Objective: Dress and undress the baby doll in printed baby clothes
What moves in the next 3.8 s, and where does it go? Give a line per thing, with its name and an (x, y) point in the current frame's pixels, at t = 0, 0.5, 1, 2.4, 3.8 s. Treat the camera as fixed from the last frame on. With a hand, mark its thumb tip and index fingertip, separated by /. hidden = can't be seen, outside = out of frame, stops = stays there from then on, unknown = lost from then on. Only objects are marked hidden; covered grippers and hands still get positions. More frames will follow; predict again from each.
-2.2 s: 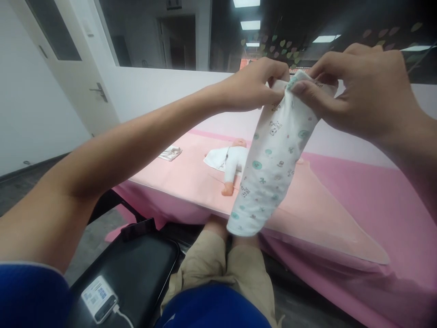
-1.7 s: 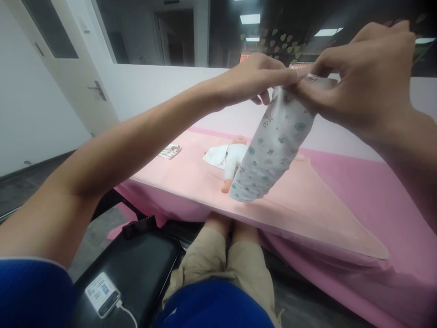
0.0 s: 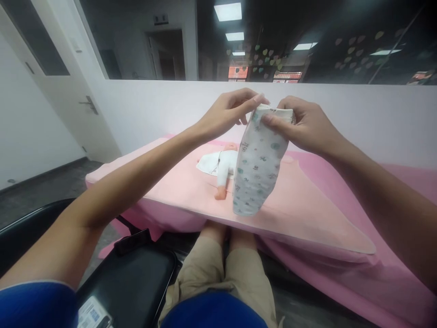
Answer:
printed baby pants: (259, 162) (251, 168) (256, 161) (230, 213) (143, 174)
left hand: (272, 98)/(270, 111) (264, 117)/(260, 104) (217, 205)/(222, 199) (242, 202)/(236, 199) unknown
right hand: (262, 119)/(278, 126) (256, 130)/(270, 130) (269, 114)/(275, 117) (246, 196)/(231, 200) (219, 161)/(221, 156)

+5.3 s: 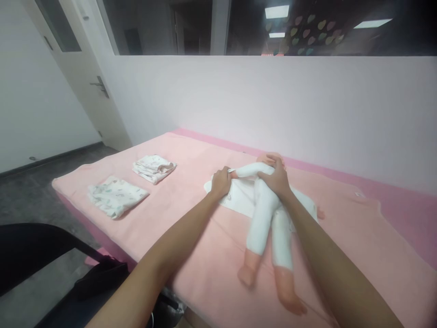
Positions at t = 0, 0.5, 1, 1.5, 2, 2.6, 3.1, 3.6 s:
baby doll: (270, 193) (272, 194) (261, 190) (266, 191) (258, 190) (253, 190) (250, 189) (250, 188)
printed baby shirt: (240, 196) (242, 196) (238, 195) (290, 205) (293, 213) (289, 207) (284, 205) (274, 201)
left hand: (229, 173)/(231, 172) (228, 173)/(229, 171) (237, 175)/(235, 175) (253, 169)/(254, 161) (284, 189)/(281, 183) (279, 188)/(278, 177) (274, 180)/(273, 170) (268, 168)/(264, 159)
right hand: (259, 173)/(266, 157) (266, 173)/(268, 163) (258, 170)/(258, 162) (282, 193)/(281, 184) (287, 192)/(288, 188) (296, 192)/(296, 194) (297, 193)/(296, 193) (298, 197)/(293, 189)

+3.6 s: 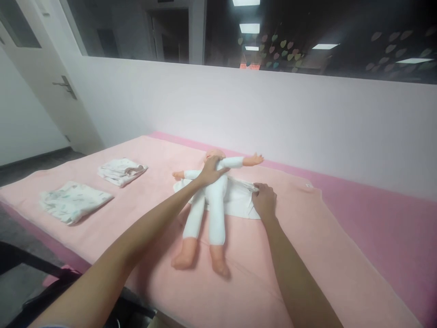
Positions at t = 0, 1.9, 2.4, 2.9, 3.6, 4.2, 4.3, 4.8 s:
baby doll: (213, 187) (419, 253) (417, 261) stops
printed baby shirt: (237, 198) (220, 190) (220, 190) (222, 188) (226, 192) (226, 195) (227, 201) (215, 246)
left hand: (229, 168)/(227, 160) (370, 227)/(344, 211) (354, 231)/(337, 220) (249, 215)/(250, 207) (201, 213)/(199, 206) (181, 209)/(188, 201) (172, 214)/(181, 208) (136, 290)/(151, 280)

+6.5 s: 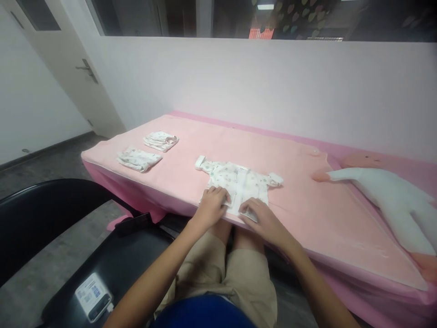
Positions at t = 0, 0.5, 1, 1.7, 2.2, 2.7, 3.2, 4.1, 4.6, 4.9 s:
left hand: (222, 204)/(229, 202) (223, 206)/(219, 210) (226, 168)/(231, 164) (231, 166)/(231, 159) (202, 157)/(203, 160) (204, 157)/(199, 155) (199, 157)/(201, 160) (210, 160)/(211, 156) (234, 177)/(235, 167) (236, 178)/(232, 162)
right hand: (241, 214)/(243, 213) (248, 218)/(245, 218) (252, 175)/(248, 170) (243, 173)/(244, 170) (279, 176)/(277, 181) (284, 175)/(286, 175) (282, 185)/(287, 181) (289, 184)/(293, 185) (286, 182)/(288, 185) (291, 183)/(292, 183)

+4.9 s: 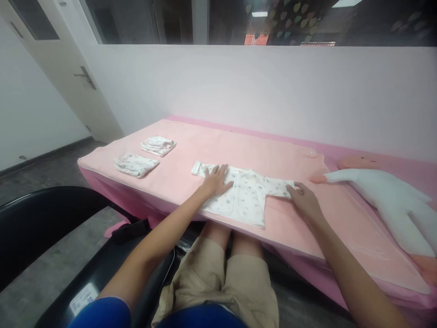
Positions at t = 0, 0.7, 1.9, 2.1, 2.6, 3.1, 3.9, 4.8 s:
left hand: (233, 182)/(229, 166) (234, 182)/(228, 166) (223, 175)/(227, 168) (223, 175)/(227, 170) (227, 176)/(227, 168) (229, 178)/(227, 168) (256, 173)/(251, 174) (248, 175)/(244, 174)
right hand: (288, 186)/(289, 187) (285, 190)/(290, 187) (229, 177)/(232, 180) (231, 175)/(235, 174) (231, 174)/(236, 174) (235, 176)/(239, 171) (265, 180)/(263, 179) (238, 213)/(245, 215)

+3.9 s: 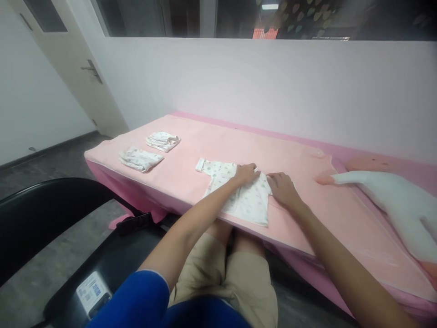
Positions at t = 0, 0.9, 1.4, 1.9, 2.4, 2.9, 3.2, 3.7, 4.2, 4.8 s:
printed baby shirt: (240, 192) (240, 191) (240, 192) (240, 191) (240, 193) (236, 190) (236, 191) stops
left hand: (261, 171)/(256, 172) (253, 173)/(248, 171) (249, 173)/(244, 177) (248, 173)/(242, 175) (259, 183)/(257, 176) (274, 191)/(267, 176) (275, 193)/(269, 177) (207, 161)/(201, 159) unknown
right hand: (270, 178)/(268, 178) (242, 211)/(249, 212) (242, 210)/(248, 216) (242, 215)/(247, 220) (254, 247)/(248, 222) (298, 188)/(301, 196) (285, 184)/(289, 191) (242, 162)/(245, 168) (234, 165)/(236, 169) (248, 176)/(256, 173)

